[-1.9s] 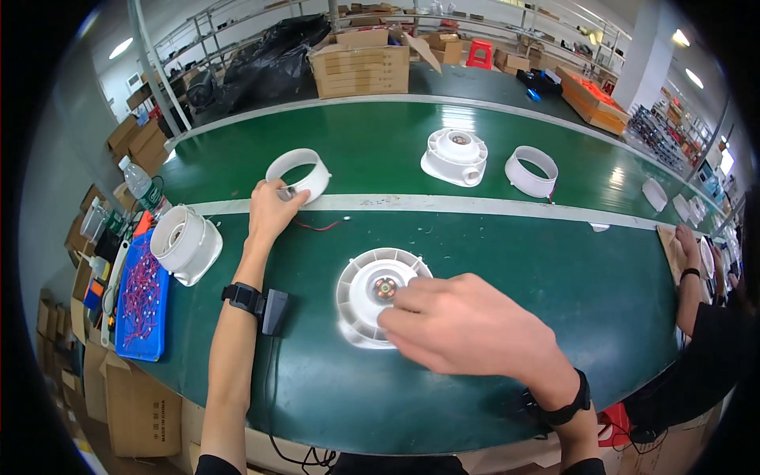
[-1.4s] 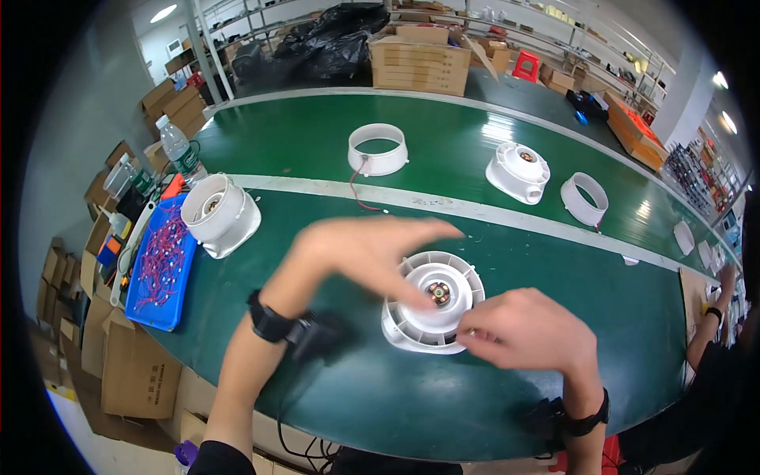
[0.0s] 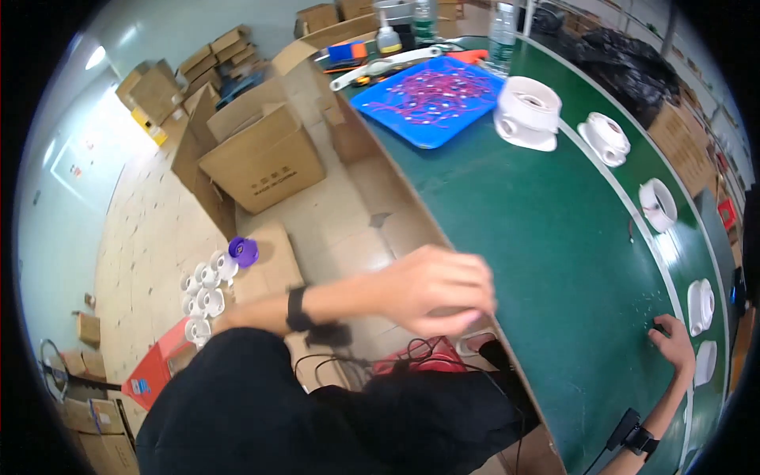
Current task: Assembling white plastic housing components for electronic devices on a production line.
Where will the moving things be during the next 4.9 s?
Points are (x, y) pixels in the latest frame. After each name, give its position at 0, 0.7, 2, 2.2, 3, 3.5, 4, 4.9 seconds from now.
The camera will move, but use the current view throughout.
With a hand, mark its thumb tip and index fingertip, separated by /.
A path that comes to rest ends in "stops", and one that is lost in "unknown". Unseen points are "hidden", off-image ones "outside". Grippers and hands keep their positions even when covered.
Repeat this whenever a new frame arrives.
purple motor housing: (243, 251) (243, 251) (244, 261) (245, 258) (466, 233) (598, 206) (596, 187) (596, 187)
white motor housing with ring: (223, 265) (223, 265) (223, 277) (229, 277) (284, 237) (511, 219) (493, 183) (493, 183)
left hand: (471, 313)/(485, 311) (499, 306)/(508, 286) (227, 287)/(228, 289) (234, 287)/(233, 292) (260, 237)/(264, 240) (490, 217)/(483, 216) (312, 207)/(316, 213) (213, 318)/(209, 318)
right hand: (652, 335)/(656, 322) (323, 211)/(315, 203) (252, 257)/(257, 258) (256, 250)/(261, 251) (516, 288)/(512, 286) (616, 243)/(605, 261) (520, 110)/(532, 141) (215, 273)/(209, 273)

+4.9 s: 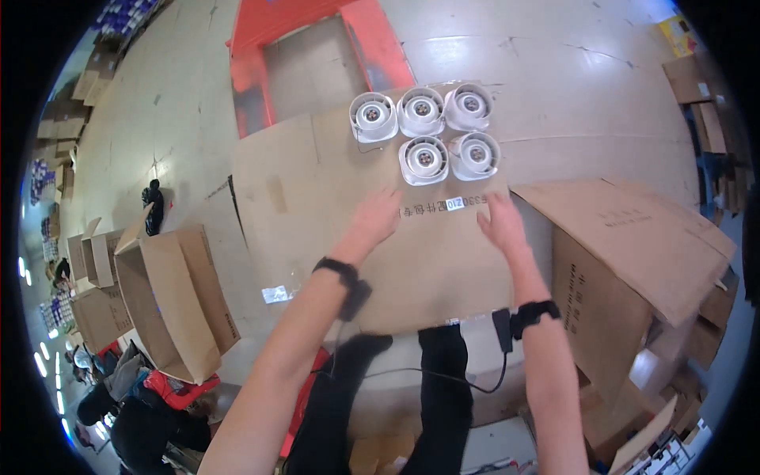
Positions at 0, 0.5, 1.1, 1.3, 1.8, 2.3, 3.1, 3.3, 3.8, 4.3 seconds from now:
white motor housing with ring: (424, 159) (421, 159) (352, 280) (427, 369) outside outside outside stops
white motor housing with ring: (475, 156) (473, 161) outside outside outside outside outside stops
white plastic ring with wire: (422, 108) (422, 108) (380, 298) (403, 318) (403, 318) (403, 318) (403, 318) (403, 318) (403, 318) (414, 320)
left hand: (395, 210)/(398, 196) (417, 183)/(419, 182) (336, 304)/(334, 296) (387, 391)/(400, 381) outside outside (404, 413)/(404, 406) (335, 304)/(337, 300) (362, 202)/(364, 199) (415, 140)/(424, 131)
right hand: (481, 215)/(486, 195) (466, 178)/(467, 175) outside outside outside outside outside outside (391, 350)/(396, 344) (381, 332)/(388, 329)

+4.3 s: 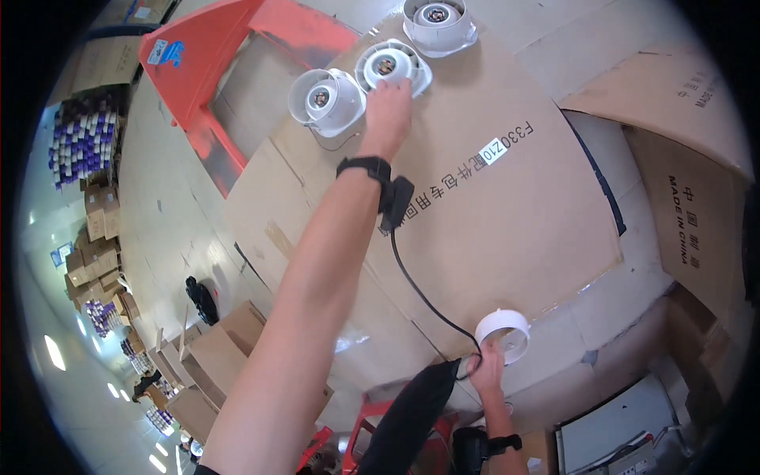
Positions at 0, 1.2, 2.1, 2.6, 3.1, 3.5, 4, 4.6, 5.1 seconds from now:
white motor base: (391, 70) (475, 260) hidden outside outside stops
white plastic ring with wire: (502, 336) (531, 287) hidden outside outside outside hidden hidden hidden
white motor base: (330, 103) (356, 154) hidden outside outside outside hidden hidden hidden
white plastic ring with wire: (319, 97) (340, 153) hidden outside outside outside hidden hidden hidden
left hand: (400, 106)/(404, 89) (332, 170)/(330, 166) unknown
right hand: (470, 354)/(478, 347) (493, 277)/(494, 267) outside outside outside outside outside (620, 456)/(626, 442) (456, 23)/outside

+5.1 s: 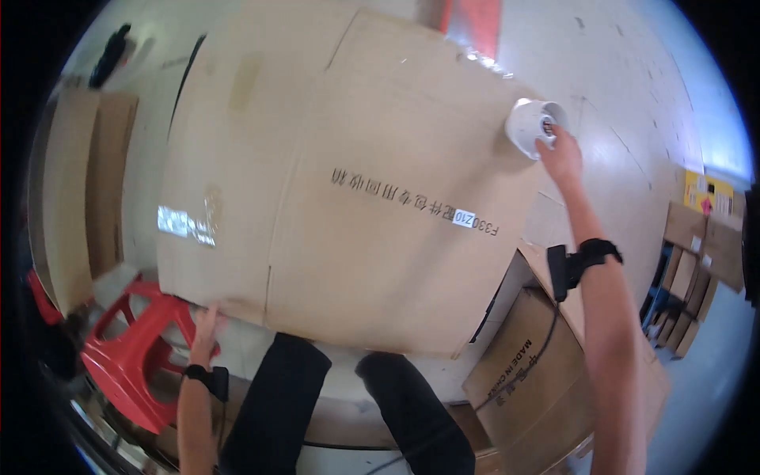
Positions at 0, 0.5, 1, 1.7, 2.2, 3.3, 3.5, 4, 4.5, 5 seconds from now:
white motor base: (532, 128) (528, 122) (550, 134) (567, 457) outside hidden hidden hidden hidden hidden
white plastic ring with wire: (545, 126) (541, 123) (567, 137) (593, 458) outside hidden hidden hidden hidden hidden
left hand: (216, 300)/(218, 307) (198, 306)/(202, 309) (178, 305)/(188, 298) unknown
right hand: (537, 143)/(551, 125) (520, 135)/(530, 123) (540, 130)/(554, 127) (559, 471)/(571, 450) outside outside outside unknown

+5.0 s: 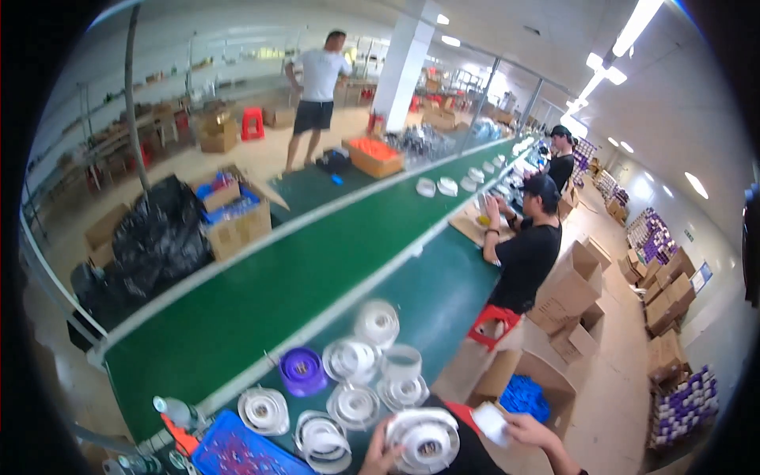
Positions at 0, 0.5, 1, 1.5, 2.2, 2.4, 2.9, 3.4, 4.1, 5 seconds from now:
white motor base: (422, 441) (469, 380) (440, 301) (439, 306) (439, 306) (439, 306) (439, 306) (439, 306) (440, 309) (445, 315)
white plastic ring with wire: (492, 424) (506, 358) (477, 275) (450, 293) (448, 302) (446, 298) (440, 281) (430, 291) (448, 303) (457, 311)
left hand: (402, 447)/(389, 417) (465, 382)/(449, 361) (436, 307)/(416, 308) (453, 348)/(449, 346) (410, 372)/(407, 368) (402, 356)/(399, 350) (403, 396)/(397, 389) (430, 425)/(422, 420) (431, 388)/(422, 375) (451, 330)/(434, 318)
right hand: (500, 422)/(500, 422) (510, 362)/(503, 362) (481, 298)/(479, 297) (459, 314)/(453, 312) (466, 288)/(462, 288) (459, 292)/(457, 293) (436, 284)/(431, 271) (443, 296)/(438, 277) (450, 315)/(447, 284) (456, 304)/(451, 294)

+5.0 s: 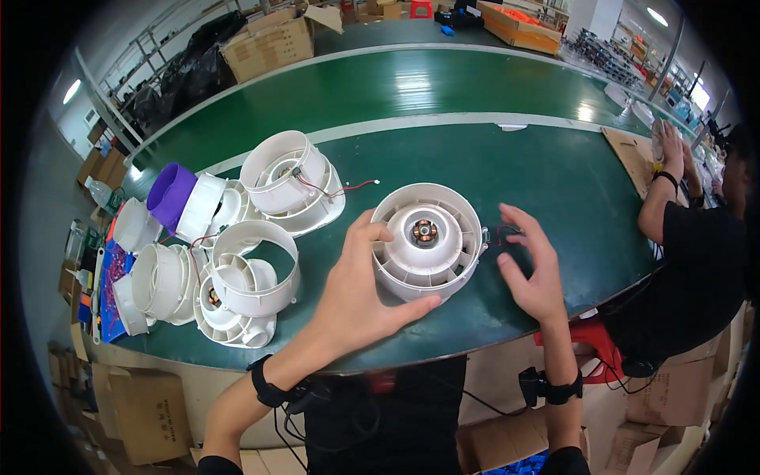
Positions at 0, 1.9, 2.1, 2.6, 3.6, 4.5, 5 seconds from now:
white motor base: (235, 306) (235, 306) (235, 306) (235, 306) (289, 304) (339, 252) (339, 252)
white plastic ring with wire: (255, 266) (255, 266) (255, 266) (255, 266) (338, 203) (381, 82) (296, 118)
white motor base: (424, 243) (435, 155) (456, 80) (426, 67) stops
white plastic ring with wire: (426, 237) (508, 90) (522, 87) stops
left hand: (431, 300)/(389, 233) (461, 234)/(427, 149) (478, 104)/(443, 68) (490, 116)/(485, 103) (298, 354)/(257, 280) (332, 163)/(319, 107) (242, 108)/(280, 88)
right hand: (507, 250)/(505, 218) (520, 110)/(537, 103) (528, 112)/(534, 116) (505, 122)/(513, 136) (388, 207)/(381, 197) (404, 113)/(403, 87) (322, 148)/(320, 128)

